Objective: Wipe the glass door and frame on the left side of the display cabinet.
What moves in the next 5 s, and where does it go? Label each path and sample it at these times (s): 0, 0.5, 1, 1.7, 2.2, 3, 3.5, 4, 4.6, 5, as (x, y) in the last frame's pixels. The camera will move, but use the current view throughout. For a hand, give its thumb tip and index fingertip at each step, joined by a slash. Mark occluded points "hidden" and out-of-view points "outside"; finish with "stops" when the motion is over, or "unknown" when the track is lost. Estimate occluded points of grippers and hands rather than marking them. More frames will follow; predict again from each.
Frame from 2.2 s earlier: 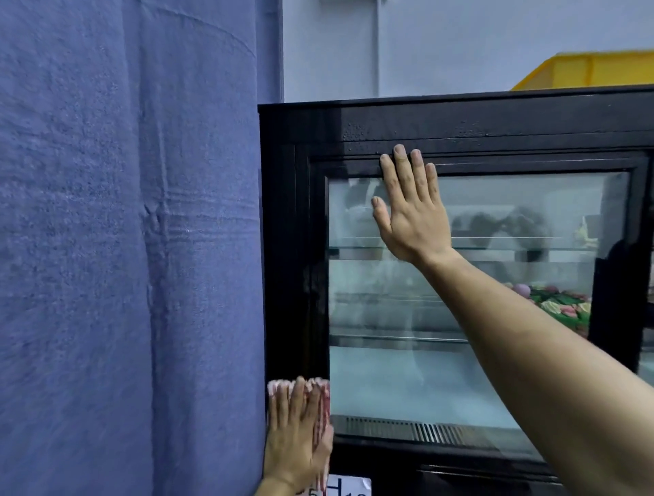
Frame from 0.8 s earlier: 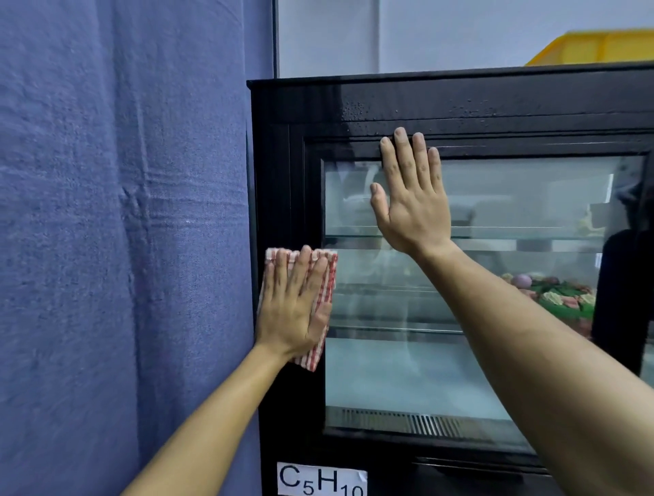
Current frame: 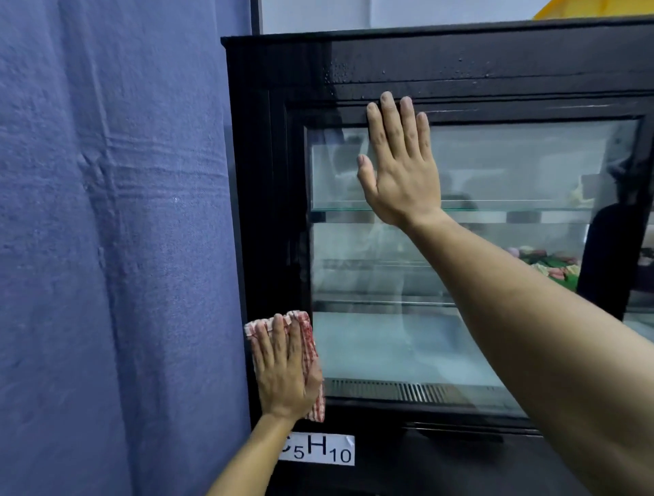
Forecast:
red and white checkered cloth: (287, 366) (280, 221) (313, 102) (364, 111) (294, 248) (305, 168) (343, 352) (347, 278) (316, 169) (341, 408)
left hand: (314, 351)/(290, 312) (303, 203)/(277, 164) (344, 90)/(343, 38) (401, 91)/(387, 37) (318, 232)/(291, 191) (334, 156)/(318, 107) (370, 351)/(377, 309) (367, 267)/(355, 227) (335, 154)/(316, 108) (359, 403)/(364, 367)
right hand: (368, 150)/(384, 102) (367, 152)/(385, 103) (402, 160)/(430, 113) (427, 173)/(448, 126) stops

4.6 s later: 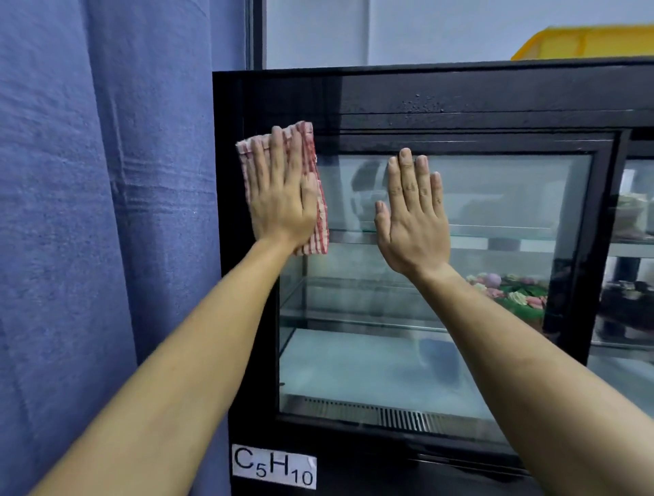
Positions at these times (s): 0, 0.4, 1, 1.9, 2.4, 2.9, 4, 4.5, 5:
red and white checkered cloth: (284, 191) (299, 426) (322, 398) (331, 414) (330, 270) (337, 260) (360, 344) (354, 203) (362, 445)
left hand: (302, 178)/(284, 137) (319, 423)/(326, 386) (347, 402)/(363, 367) (341, 430)/(372, 409) (353, 263)/(352, 221) (358, 260)/(374, 225) (386, 351)/(403, 317) (374, 205)/(387, 167) (373, 461)/(409, 442)
right hand: (387, 200)/(402, 159) (386, 200)/(403, 158) (386, 201)/(403, 160) (405, 205)/(405, 163) (413, 204)/(414, 162) (414, 204)/(414, 162) (426, 207)/(426, 165) (436, 204)/(448, 160) (447, 215)/(451, 173)

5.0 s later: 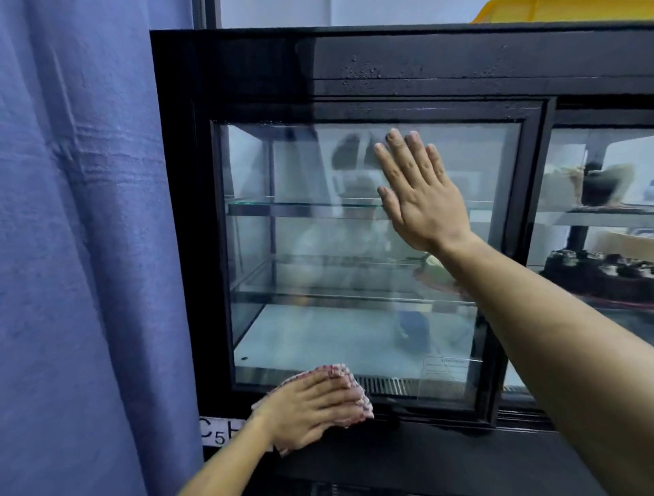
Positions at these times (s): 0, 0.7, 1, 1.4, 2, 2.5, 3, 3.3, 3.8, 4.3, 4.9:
red and white checkered cloth: (314, 408) (335, 394) (332, 266) (336, 172) (336, 203) (336, 287) (361, 389) (368, 181) (370, 392) (383, 173) (407, 259)
left hand: (325, 421)/(357, 402) (357, 403)/(374, 375) (355, 267)/(369, 230) (362, 160)/(353, 114) (362, 194)/(357, 149) (350, 296)/(381, 275) (363, 402)/(401, 388) (390, 179)/(406, 141) (383, 404)/(418, 389) (405, 165)/(409, 118) (429, 256)/(446, 219)
right hand: (387, 184)/(389, 141) (409, 189)/(421, 145) (408, 190)/(421, 145) (414, 189)/(423, 145) (425, 188)/(429, 147) (424, 190)/(427, 148) (429, 190)/(428, 149) (460, 189)/(466, 148) (476, 217)/(487, 179) (494, 218)/(507, 181) (496, 226)/(511, 186)

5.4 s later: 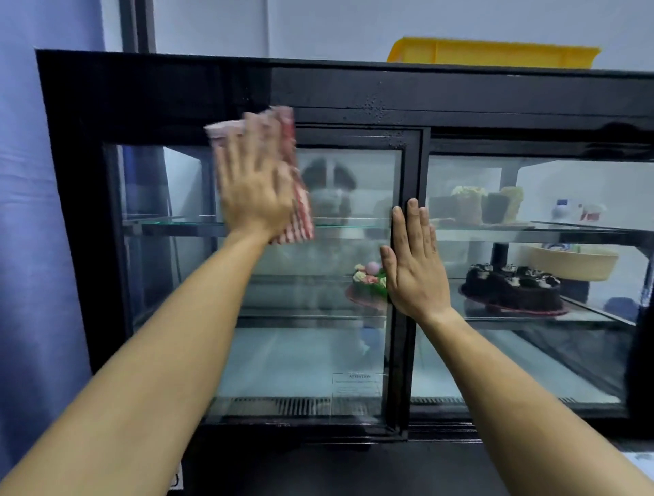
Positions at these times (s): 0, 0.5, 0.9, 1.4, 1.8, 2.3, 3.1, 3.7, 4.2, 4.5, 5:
red and white checkered cloth: (261, 178) (313, 200) (307, 204) (359, 427) (346, 208) (360, 405) (361, 386) (359, 285) (369, 404) (366, 197) (367, 181)
left hand: (278, 165)/(263, 123) (334, 192)/(341, 149) (332, 194)/(334, 154) (381, 422)/(387, 385) (371, 200)/(371, 162) (380, 397)/(379, 357) (384, 373)/(372, 337) (385, 274)/(378, 234) (394, 388)/(384, 349) (393, 186)/(385, 142) (393, 169)/(385, 125)
right hand: (389, 246)/(402, 209) (389, 247)/(402, 209) (389, 247)/(401, 210) (406, 194)/(414, 157) (419, 207)/(424, 173) (418, 213)/(429, 180) (421, 217)/(431, 181) (427, 220)/(433, 185) stops

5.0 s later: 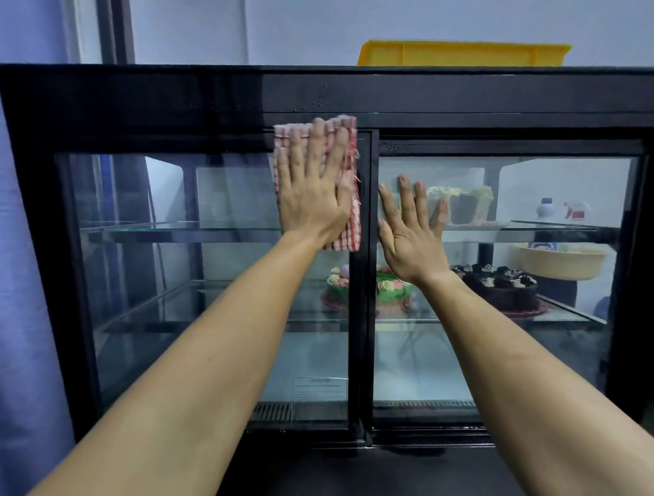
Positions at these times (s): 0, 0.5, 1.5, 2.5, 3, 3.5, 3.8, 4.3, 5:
red and white checkered cloth: (318, 184) (306, 305) (271, 138) (292, 128) (294, 129) (267, 134) (317, 140) (306, 144) (309, 144)
left hand: (343, 171)/(332, 128) (328, 301)/(334, 265) (297, 132)/(295, 86) (320, 118)/(317, 72) (318, 114)/(330, 73) (295, 126)/(307, 87) (340, 137)/(359, 101) (329, 147)/(356, 122) (332, 145)/(355, 114)
right hand: (384, 222)/(388, 187) (387, 218)/(389, 183) (344, 217)/(364, 181) (344, 217)/(365, 183) (343, 218)/(363, 183) stops

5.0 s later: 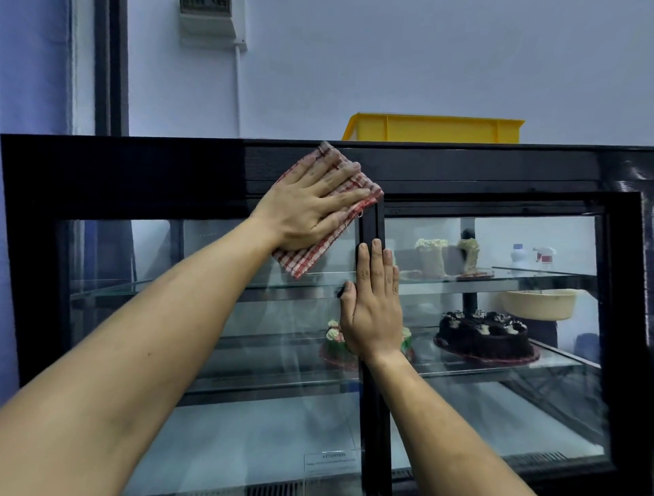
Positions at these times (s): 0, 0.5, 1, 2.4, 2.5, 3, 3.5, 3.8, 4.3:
red and white checkered cloth: (320, 209) (315, 195) (318, 204) (146, 203) (191, 199) (325, 213) (195, 293) (142, 345) outside
left hand: (343, 210)/(363, 182) (343, 185)/(346, 149) (340, 196)/(348, 163) (170, 182)/(150, 142) (220, 179)/(204, 138) (350, 207)/(356, 174) (215, 279)/(195, 242) (158, 325)/(130, 295) (194, 481)/(158, 488)
right hand: (353, 282)/(369, 247) (355, 283)/(370, 248) (352, 284)/(370, 247) (303, 297)/(317, 253) (306, 295)/(321, 256) (344, 313)/(358, 286) (335, 315)/(348, 279) (281, 318)/(280, 275) (279, 323)/(281, 280)

